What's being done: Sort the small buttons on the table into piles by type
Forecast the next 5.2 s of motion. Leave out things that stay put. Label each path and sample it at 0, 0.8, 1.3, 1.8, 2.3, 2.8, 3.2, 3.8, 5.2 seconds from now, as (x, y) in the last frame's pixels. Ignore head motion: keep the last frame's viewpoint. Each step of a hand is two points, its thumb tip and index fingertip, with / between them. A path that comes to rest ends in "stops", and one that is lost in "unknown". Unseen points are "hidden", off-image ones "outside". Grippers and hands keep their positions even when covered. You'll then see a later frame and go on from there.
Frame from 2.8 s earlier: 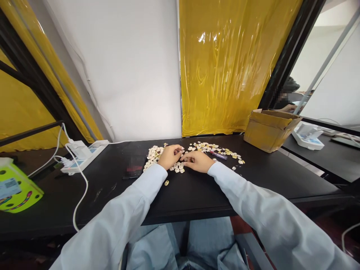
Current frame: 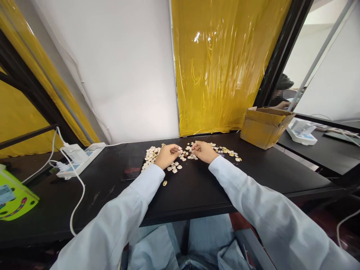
small cream button: hidden hidden hidden hidden (176, 163) (183, 152) (189, 145) hidden hidden
small cream button: hidden hidden hidden hidden hidden hidden hidden (170, 168) (182, 149)
left hand: (182, 152)/(182, 150) (183, 151)/(183, 150) (187, 155)/(186, 151) (182, 153)/(181, 151) (174, 153)/(178, 154) (182, 154)/(183, 150) (184, 152)/(182, 150) (177, 148)/(178, 144) (185, 151)/(184, 151)
right hand: (193, 152)/(193, 150) (185, 153)/(182, 153) (185, 155)/(188, 150) (193, 153)/(194, 151) (179, 164)/(177, 162) (184, 152)/(185, 157) (191, 144)/(190, 148) (174, 168)/(173, 165) (183, 150)/(182, 150)

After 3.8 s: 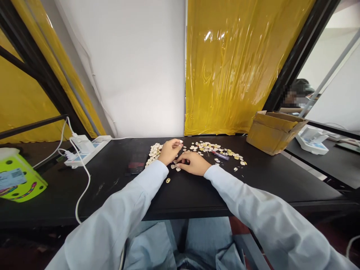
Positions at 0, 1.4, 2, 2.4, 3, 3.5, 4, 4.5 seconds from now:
small cream button: (174, 166) (187, 148) hidden hidden hidden hidden hidden hidden
left hand: (182, 147)/(183, 143) (190, 150)/(189, 150) (185, 146)/(185, 147) (186, 146)/(187, 147) (188, 151)/(187, 150) (179, 140)/(182, 144) (180, 141)/(182, 144) (183, 145)/(183, 144)
right hand: (177, 166)/(177, 164) (188, 149)/(186, 149) (187, 156)/(185, 155) (184, 156)/(182, 157) (194, 153)/(194, 149) (172, 167)/(177, 167) (171, 166)/(171, 165) (177, 158)/(177, 158)

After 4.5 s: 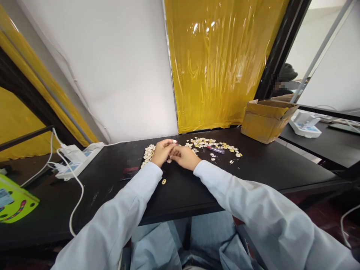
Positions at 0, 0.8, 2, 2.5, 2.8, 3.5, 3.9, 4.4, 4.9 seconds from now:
left hand: (177, 144)/(177, 143) (174, 151)/(178, 148) (180, 149)/(180, 152) (180, 149)/(179, 152) (176, 156)/(176, 155) (178, 155)/(176, 151) (181, 151)/(180, 148) (180, 153)/(178, 149) (170, 158)/(173, 157)
right hand: (172, 157)/(173, 158) (189, 147)/(188, 145) (181, 150)/(182, 151) (188, 149)/(190, 153) (189, 148)/(191, 149) (182, 150)/(184, 151) (181, 152)/(183, 153) (188, 150)/(188, 152) (187, 148)/(187, 149)

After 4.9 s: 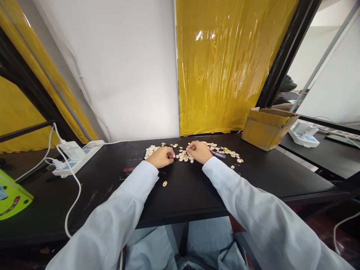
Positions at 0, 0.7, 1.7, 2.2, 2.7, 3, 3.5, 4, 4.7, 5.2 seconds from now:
left hand: (171, 160)/(174, 158) (183, 155)/(181, 151) (169, 156)/(172, 155) (183, 156)/(180, 151) (181, 157)/(179, 153) (173, 154)/(176, 151) (177, 153)/(177, 153) (179, 150)/(178, 149) (167, 154)/(173, 151) (166, 155)/(170, 153)
right hand: (188, 150)/(188, 151) (184, 152)/(184, 154) (188, 149)/(190, 150) (181, 153)/(183, 156) (188, 150)/(191, 153) (189, 152)/(191, 154) (186, 152)/(187, 154) (185, 154)/(185, 156) (190, 149)/(189, 151) (190, 150)/(189, 152)

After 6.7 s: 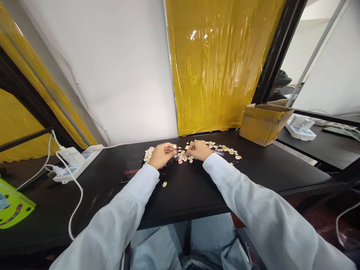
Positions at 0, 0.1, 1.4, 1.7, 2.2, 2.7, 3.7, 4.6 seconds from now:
left hand: (178, 154)/(176, 149) (175, 155)/(176, 150) (181, 156)/(181, 149) (181, 155)/(180, 146) (181, 154)/(180, 146) (169, 159)/(171, 154) (163, 164)/(168, 163) (180, 154)/(177, 151)
right hand: (188, 152)/(189, 155) (188, 152)/(190, 154) (179, 154)/(182, 158) (181, 153)/(182, 155) (185, 147)/(187, 150) (189, 147)/(191, 146) (187, 149)/(188, 148) (189, 150)/(191, 154)

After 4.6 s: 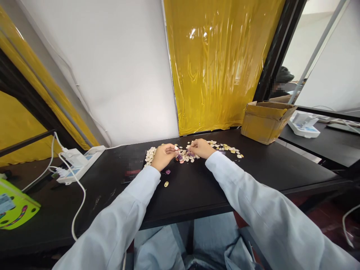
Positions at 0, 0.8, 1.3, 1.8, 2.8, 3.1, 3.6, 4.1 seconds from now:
round purple button: (168, 172) (171, 172) (181, 154) (184, 150) hidden hidden hidden hidden
left hand: (181, 153)/(178, 151) (173, 175)/(174, 170) (183, 158)/(182, 154) (182, 159)/(180, 153) (188, 162)/(189, 154) (188, 162)/(189, 153) (170, 150)/(172, 150) (162, 161)/(165, 161)
right hand: (190, 149)/(192, 153) (189, 146)/(191, 148) (182, 156)/(184, 158) (185, 149)/(187, 152) (192, 148)/(191, 150) (197, 150)/(192, 150) (195, 152)/(188, 152) (198, 150)/(192, 149)

